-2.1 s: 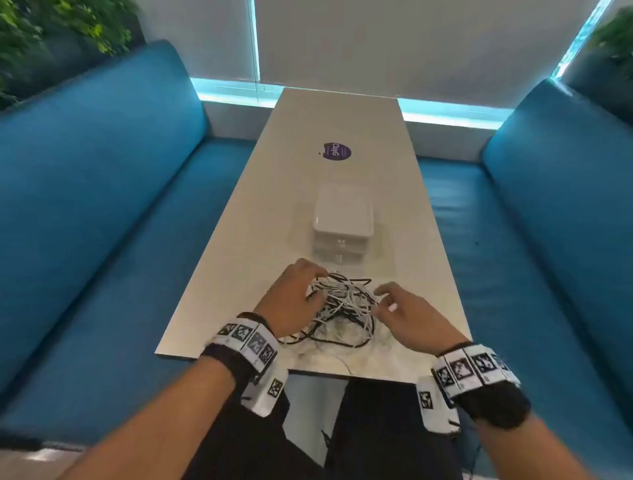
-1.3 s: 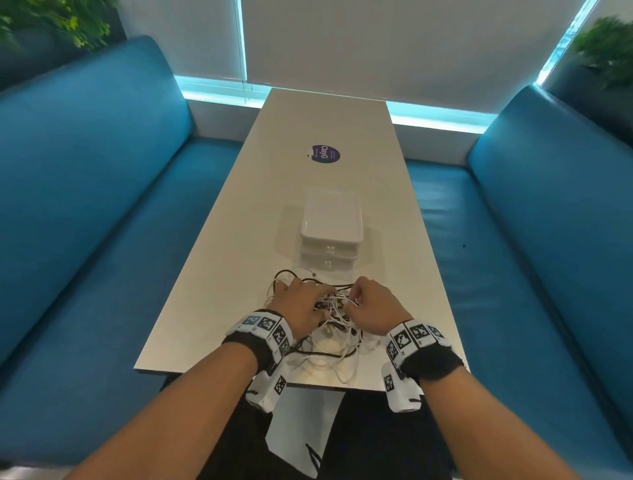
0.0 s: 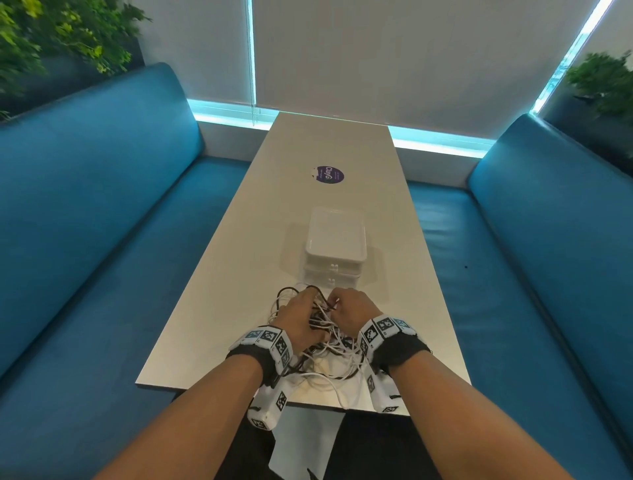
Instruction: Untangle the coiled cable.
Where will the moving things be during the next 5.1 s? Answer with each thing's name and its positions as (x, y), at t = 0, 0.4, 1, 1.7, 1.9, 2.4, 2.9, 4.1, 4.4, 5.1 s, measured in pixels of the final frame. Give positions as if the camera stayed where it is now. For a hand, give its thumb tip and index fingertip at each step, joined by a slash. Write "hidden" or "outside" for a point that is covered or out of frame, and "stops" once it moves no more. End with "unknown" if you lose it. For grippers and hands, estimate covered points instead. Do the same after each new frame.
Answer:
tangled black and white cables: (324, 335) (328, 336) (330, 331) (313, 323) (311, 321) (307, 322) (305, 324) (299, 315) (297, 316) (292, 319)
left hand: (330, 337)/(320, 296) (329, 334)/(324, 302) (325, 311)/(316, 304) (371, 342)/(371, 336) (362, 360)/(360, 348) (360, 326)/(353, 326) (353, 304)/(354, 313) (350, 316)/(342, 322) (345, 321)/(349, 315) (342, 308)/(339, 313)
right hand: (333, 311)/(330, 306) (344, 303)/(341, 297) (394, 332)/(383, 319) (385, 330)/(372, 332) (382, 353)/(373, 347) (369, 322)/(370, 317) (358, 300)/(358, 316) (381, 289)/(372, 291) (352, 288)/(350, 304) (351, 308)/(355, 314)

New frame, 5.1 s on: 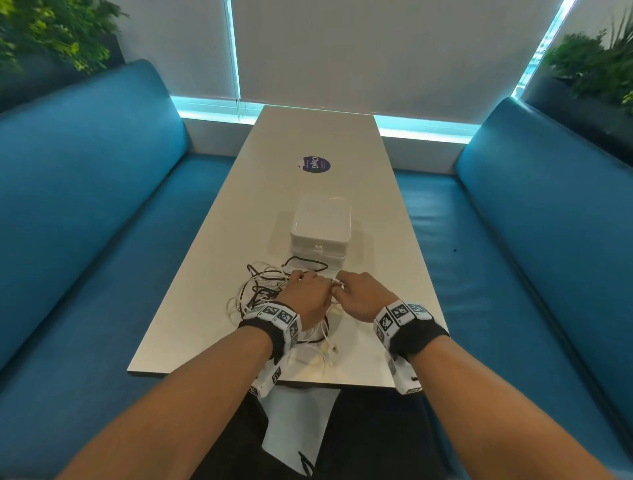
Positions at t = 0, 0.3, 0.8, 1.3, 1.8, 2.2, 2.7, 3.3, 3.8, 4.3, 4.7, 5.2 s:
tangled black and white cables: (280, 302) (279, 302) (283, 298) (279, 299) (283, 298) (287, 298) (288, 298) (294, 295) (292, 298) (296, 295) (298, 299) (301, 298)
left hand: (328, 288)/(326, 294) (327, 290)/(326, 290) (312, 291)/(318, 292) (315, 287)/(314, 293) (316, 298)/(321, 291) (318, 286)/(315, 293) (315, 294)/(317, 298) (318, 284)/(315, 294) (312, 291)/(313, 297) (317, 282)/(310, 292) (317, 297)/(311, 286) (297, 297)/(294, 285)
right hand: (336, 288)/(341, 294) (335, 288)/(341, 294) (352, 273)/(355, 264) (370, 282)/(367, 287) (328, 291)/(328, 298) (363, 285)/(361, 282) (329, 286)/(331, 294) (349, 280)/(349, 274) (334, 285)/(333, 289) (347, 277)/(344, 274) (329, 282)/(332, 288) (340, 281)/(339, 288)

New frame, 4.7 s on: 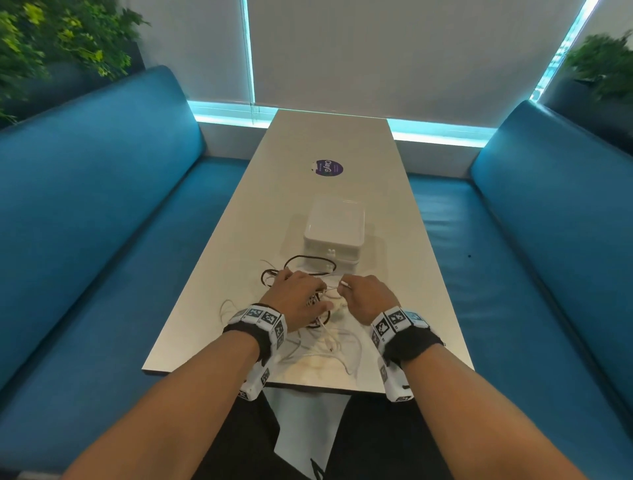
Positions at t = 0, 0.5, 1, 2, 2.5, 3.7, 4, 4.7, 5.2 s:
left hand: (330, 301)/(324, 290) (310, 300)/(307, 288) (308, 285)/(300, 284) (290, 281)/(295, 295) (291, 299)/(284, 295) (304, 288)/(297, 269) (283, 275)/(290, 277) (290, 268)/(278, 272) (298, 281)/(280, 281)
right hand: (342, 286)/(345, 292) (353, 285)/(352, 292) (334, 283)/(345, 291) (343, 279)/(354, 286) (340, 279)/(353, 286) (345, 285)/(359, 290) (352, 285)/(364, 286) (350, 285)/(362, 286) (346, 285)/(350, 288)

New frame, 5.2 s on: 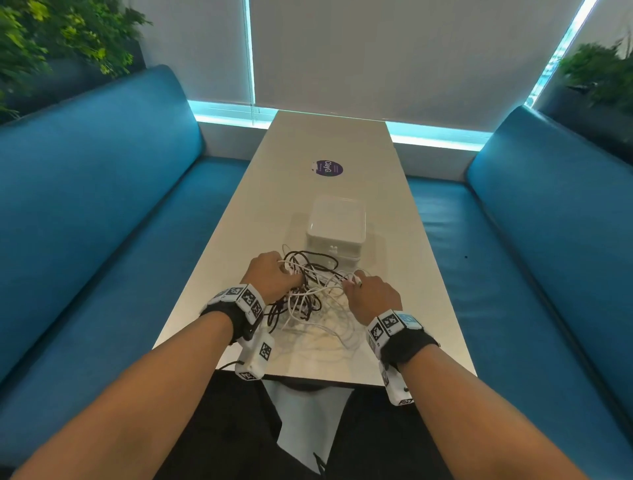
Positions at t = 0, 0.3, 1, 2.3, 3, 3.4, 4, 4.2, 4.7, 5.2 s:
tangled black and white cables: (308, 291) (308, 290) (305, 286) (305, 281) (307, 288) (306, 287) (305, 289) (301, 291) (303, 296) (283, 289)
left hand: (301, 276)/(283, 276) (303, 285)/(286, 266) (287, 256)/(281, 261) (268, 262)/(277, 256) (286, 279)/(269, 284) (291, 280)/(274, 276) (279, 264)/(277, 266) (278, 258)/(282, 258) (331, 258)/(335, 247) (342, 291)/(353, 291)
right hand: (348, 281)/(352, 284) (351, 281)/(361, 285) (369, 277)/(379, 280) (381, 275)/(390, 280) (395, 273)/(404, 278) (406, 273)/(413, 278) (412, 289)/(415, 289) (403, 281)/(410, 278) (379, 286)/(375, 286) (379, 279)/(377, 273)

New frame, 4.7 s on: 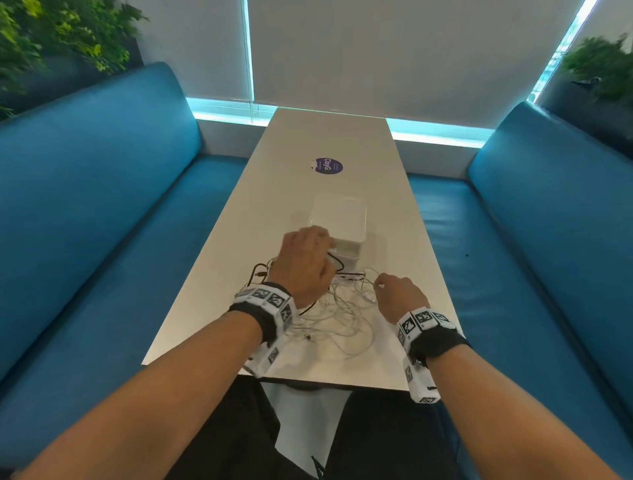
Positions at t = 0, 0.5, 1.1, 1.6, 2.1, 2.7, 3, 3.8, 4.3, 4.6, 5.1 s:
tangled black and white cables: (302, 297) (281, 290) (275, 292) (273, 292) (275, 292) (270, 294) (270, 292) (265, 293) (267, 293) (268, 292) (263, 292)
left hand: (330, 259)/(334, 247) (341, 291)/(353, 291) (344, 293)/(338, 297) (327, 285)/(339, 273) (334, 288)/(326, 292) (324, 281)/(318, 289) (330, 287)/(332, 298) (320, 294)/(320, 291) (339, 296)/(356, 280) (347, 293)/(348, 291) (335, 278)/(341, 282)
right hand: (379, 286)/(375, 287) (379, 279)/(378, 273) (363, 296)/(368, 288) (399, 290)/(399, 285) (371, 279)/(378, 250) (393, 282)/(393, 285) (350, 289)/(350, 287) (414, 296)/(411, 291) (373, 275)/(372, 279) (368, 286)/(366, 290) (381, 292)/(382, 297)

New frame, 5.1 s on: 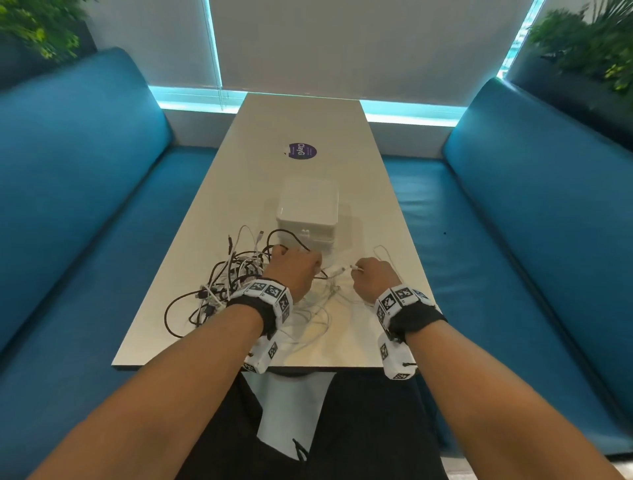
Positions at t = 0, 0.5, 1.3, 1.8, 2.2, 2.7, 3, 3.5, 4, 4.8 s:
left hand: (309, 263)/(315, 266) (312, 263)/(315, 259) (336, 267)/(332, 267) (327, 275)/(324, 282) (332, 278)/(330, 279) (320, 285)/(320, 290) (329, 287)/(330, 284) (317, 286)/(309, 289) (315, 285)/(317, 282) (308, 276)/(311, 284)
right hand: (356, 273)/(357, 279) (337, 271)/(346, 275) (342, 251)/(346, 257) (356, 248)/(358, 255) (330, 247)/(327, 258) (329, 257)/(329, 267) (316, 256)/(319, 270) (363, 263)/(367, 268) (326, 278)/(326, 289) (331, 259)/(332, 270)

